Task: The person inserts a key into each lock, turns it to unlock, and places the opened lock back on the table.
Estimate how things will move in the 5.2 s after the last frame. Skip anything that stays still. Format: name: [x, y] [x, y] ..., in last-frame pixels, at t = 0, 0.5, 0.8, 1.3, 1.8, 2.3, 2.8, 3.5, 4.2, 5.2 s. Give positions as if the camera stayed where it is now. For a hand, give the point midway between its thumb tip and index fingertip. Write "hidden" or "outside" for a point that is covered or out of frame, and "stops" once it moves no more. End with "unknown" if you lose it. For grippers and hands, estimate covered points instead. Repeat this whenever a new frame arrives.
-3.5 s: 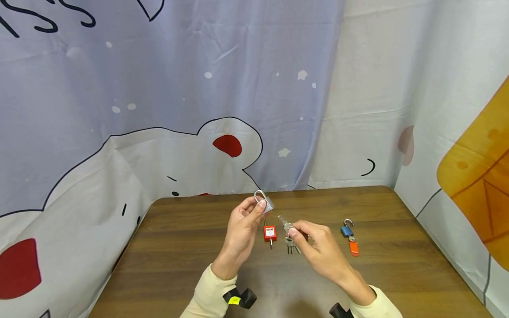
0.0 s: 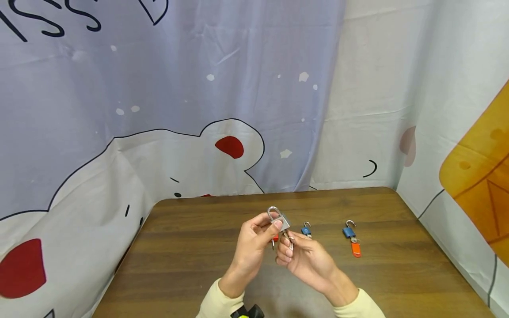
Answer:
silver padlock: [280, 222] [283, 223] [283, 224] [283, 229] [285, 234] [286, 236] [286, 236] [284, 237] [280, 233] [261, 225]
bunch of silver keys: [289, 240] [286, 243] [283, 241] [283, 247] [284, 252] [284, 253] [283, 254] [277, 256] [275, 251] [258, 241]
left hand: [279, 219] [281, 219] [282, 220] [283, 229] [285, 234] [285, 235] [285, 236] [282, 236] [279, 233] [260, 224]
right hand: [285, 238] [278, 240] [289, 223] [285, 218] [280, 226] [281, 226] [282, 225] [289, 220] [297, 216] [304, 222]

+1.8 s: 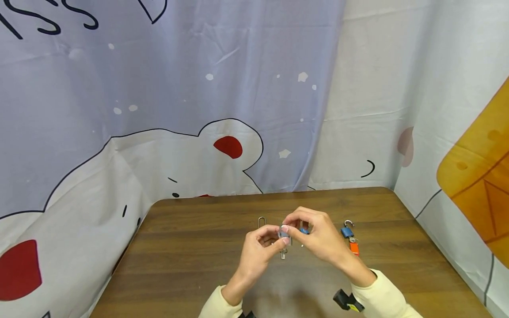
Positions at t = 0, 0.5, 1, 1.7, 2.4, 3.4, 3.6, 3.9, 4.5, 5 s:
silver padlock: [285, 234] [286, 236] [285, 236] [283, 237] [280, 233] [261, 225] [257, 226] [251, 225] [248, 231] [246, 232]
bunch of silver keys: [283, 252] [283, 253] [283, 254] [277, 256] [275, 252] [257, 242] [253, 241] [249, 240] [245, 243] [244, 244]
left hand: [285, 234] [285, 236] [284, 236] [282, 237] [278, 233] [259, 225] [256, 224] [251, 223] [246, 227] [244, 229]
right hand: [279, 226] [281, 226] [281, 225] [288, 220] [296, 216] [303, 222] [305, 225] [304, 232] [306, 238] [306, 240]

